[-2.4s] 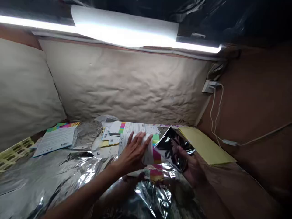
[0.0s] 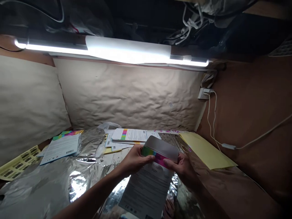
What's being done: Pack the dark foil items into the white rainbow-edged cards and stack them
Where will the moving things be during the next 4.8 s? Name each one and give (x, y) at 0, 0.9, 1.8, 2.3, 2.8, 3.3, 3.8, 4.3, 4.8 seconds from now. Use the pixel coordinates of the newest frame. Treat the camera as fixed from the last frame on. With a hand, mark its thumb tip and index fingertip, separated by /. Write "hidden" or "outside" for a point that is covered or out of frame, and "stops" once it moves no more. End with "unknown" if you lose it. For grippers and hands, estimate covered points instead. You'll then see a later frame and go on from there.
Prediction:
white rainbow-edged card sleeve: (148, 181) (146, 190) (150, 208) (149, 209) (153, 215) (152, 218) outside outside (129, 216)
left hand: (159, 158)/(157, 158) (144, 158)/(148, 157) (143, 169)/(146, 168) (145, 170)/(146, 170) (138, 190)/(143, 160) (140, 189)/(147, 177) (140, 191)/(143, 184) (140, 189)/(143, 170) (142, 183)/(143, 183)
right hand: (164, 159)/(162, 157) (155, 161)/(151, 158) (152, 183)/(146, 177) (154, 180)/(149, 168) (150, 201)/(145, 179) (150, 181)/(149, 183) (150, 185)/(149, 178) (154, 186)/(155, 183) (147, 182)/(140, 178)

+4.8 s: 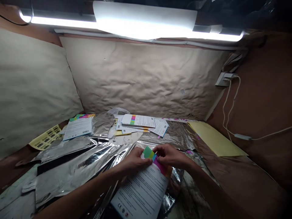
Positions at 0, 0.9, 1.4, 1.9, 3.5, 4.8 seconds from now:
white rainbow-edged card sleeve: (142, 186) (142, 183) (146, 175) (151, 155) (78, 122) (77, 121)
large silver foil balloon: (94, 164) (94, 164) (94, 164) (94, 164) (94, 164) (54, 168)
left hand: (153, 161)/(153, 162) (150, 160)/(150, 156) (148, 150)/(150, 151) (146, 157)/(148, 153) (89, 124)/(80, 114) (82, 135)/(80, 130)
right hand: (157, 161)/(150, 158) (155, 159)/(152, 154) (171, 131)/(166, 135) (161, 140)/(158, 141) unknown

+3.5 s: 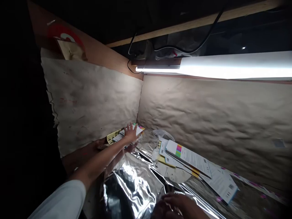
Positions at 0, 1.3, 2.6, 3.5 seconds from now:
large silver foil balloon: (135, 186) (138, 173) hidden hidden
white card sleeve with blue edge: (221, 182) (221, 182) (220, 180) (197, 164)
left hand: (140, 137)/(137, 126) (135, 144)/(133, 139) (215, 186)/(234, 190) (216, 179)/(220, 178)

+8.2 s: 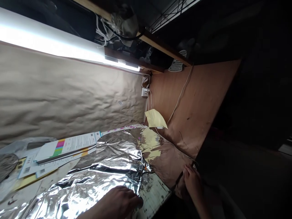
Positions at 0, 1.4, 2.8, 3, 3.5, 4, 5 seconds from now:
large silver foil balloon: hidden (121, 172) (116, 175) (112, 177) (107, 191) (106, 192) (109, 198)
right hand: (184, 168)/(181, 165) (199, 176)/(196, 177) (138, 143)/(135, 139) (138, 141)/(139, 136) (128, 147)/(128, 140) (123, 154)/(123, 147) (124, 151)/(124, 146)

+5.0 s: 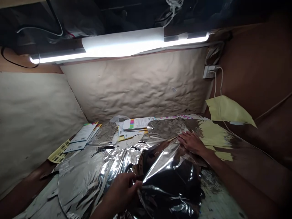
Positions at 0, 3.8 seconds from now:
left hand: (139, 182)/(134, 187) (129, 178)/(127, 163)

